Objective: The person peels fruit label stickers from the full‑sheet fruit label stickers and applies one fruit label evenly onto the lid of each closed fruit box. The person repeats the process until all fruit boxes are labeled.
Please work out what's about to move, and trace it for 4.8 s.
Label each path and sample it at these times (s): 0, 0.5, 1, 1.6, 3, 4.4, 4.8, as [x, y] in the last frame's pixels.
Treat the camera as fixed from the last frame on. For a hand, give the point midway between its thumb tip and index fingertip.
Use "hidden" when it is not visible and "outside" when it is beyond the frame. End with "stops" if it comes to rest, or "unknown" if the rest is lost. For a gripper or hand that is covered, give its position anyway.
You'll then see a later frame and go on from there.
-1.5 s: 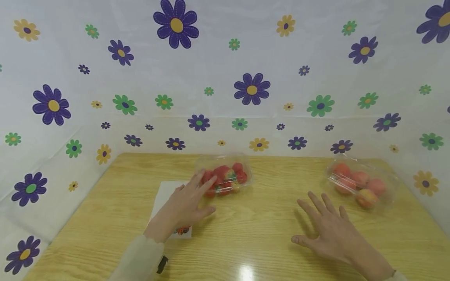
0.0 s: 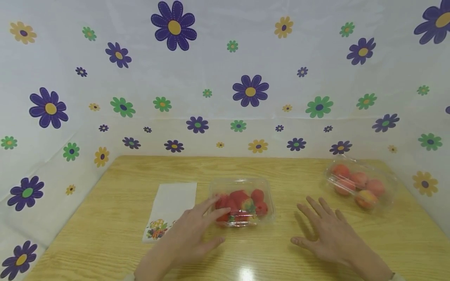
clear plastic box of strawberries: [241, 203] [242, 203] [246, 203] [250, 205] [260, 210] [271, 219] [271, 220]
left hand: [220, 218] [223, 206] [227, 208] [231, 211] [235, 212] [187, 210] [158, 210]
right hand: [282, 216] [281, 212] [279, 211] [276, 215] [282, 203] [288, 209] [298, 204]

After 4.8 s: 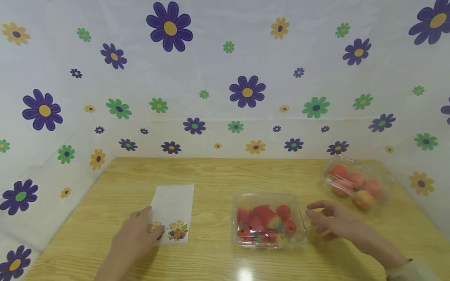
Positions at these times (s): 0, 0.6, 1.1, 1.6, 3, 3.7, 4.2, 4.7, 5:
white sticker backing sheet: [169, 213] [170, 214] [171, 211] [173, 209] [200, 227] [202, 232] [204, 227] [203, 234] [208, 227]
colorful fruit label sticker: [179, 230] [180, 230] [180, 224] [185, 207] [211, 216] [212, 220] [214, 217] stops
left hand: [155, 212] [161, 212] [165, 214] [170, 205] [194, 206] [198, 212] [203, 212] [203, 210] [206, 213]
right hand: [296, 205] [293, 188] [291, 190] [282, 190] [214, 199] [211, 202] [212, 196] stops

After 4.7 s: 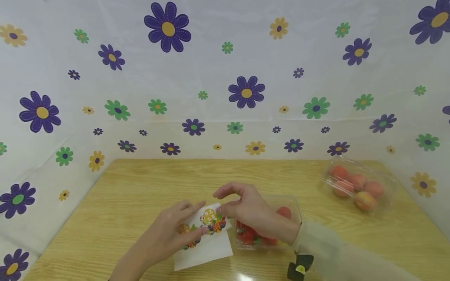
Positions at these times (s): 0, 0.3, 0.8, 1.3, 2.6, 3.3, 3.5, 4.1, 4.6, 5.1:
left hand: [202, 212] [205, 215] [198, 211] [200, 213] [193, 210] [192, 212] [191, 217] [191, 214] [190, 213] [190, 209]
right hand: [209, 199] [208, 200] [206, 204] [207, 209] [206, 214] [210, 207] [210, 208] [209, 213] stops

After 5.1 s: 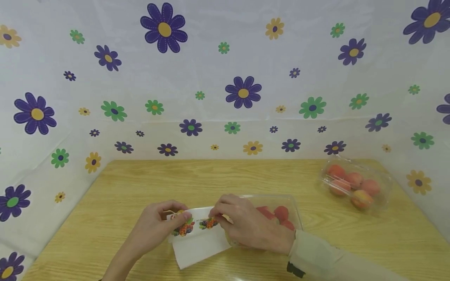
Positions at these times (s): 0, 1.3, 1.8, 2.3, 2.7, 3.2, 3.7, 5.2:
white sticker backing sheet: [199, 237] [199, 233] [198, 233] [196, 231] [196, 230] [194, 228] [191, 226] [184, 223]
colorful fruit label sticker: [209, 222] [225, 222] [226, 223] [226, 223] [226, 223] [228, 224] [232, 215] [252, 201]
left hand: [187, 209] [186, 206] [184, 206] [183, 204] [183, 203] [181, 202] [180, 203] [173, 202]
right hand: [206, 215] [209, 219] [208, 221] [209, 222] [209, 223] [210, 222] [215, 215] [249, 192]

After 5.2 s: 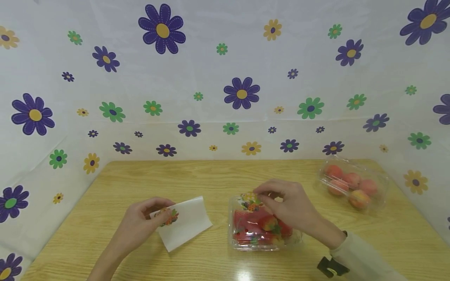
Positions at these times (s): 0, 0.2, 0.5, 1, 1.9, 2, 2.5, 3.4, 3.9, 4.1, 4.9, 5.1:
colorful fruit label sticker: [250, 201] [254, 203] [259, 207] [261, 211] [264, 213] [264, 213] [265, 214] [265, 213] [265, 215] stops
right hand: [247, 192] [251, 193] [254, 195] [257, 199] [260, 200] [260, 201] [261, 200] [262, 200] [261, 202] [261, 202] [259, 210] [259, 210]

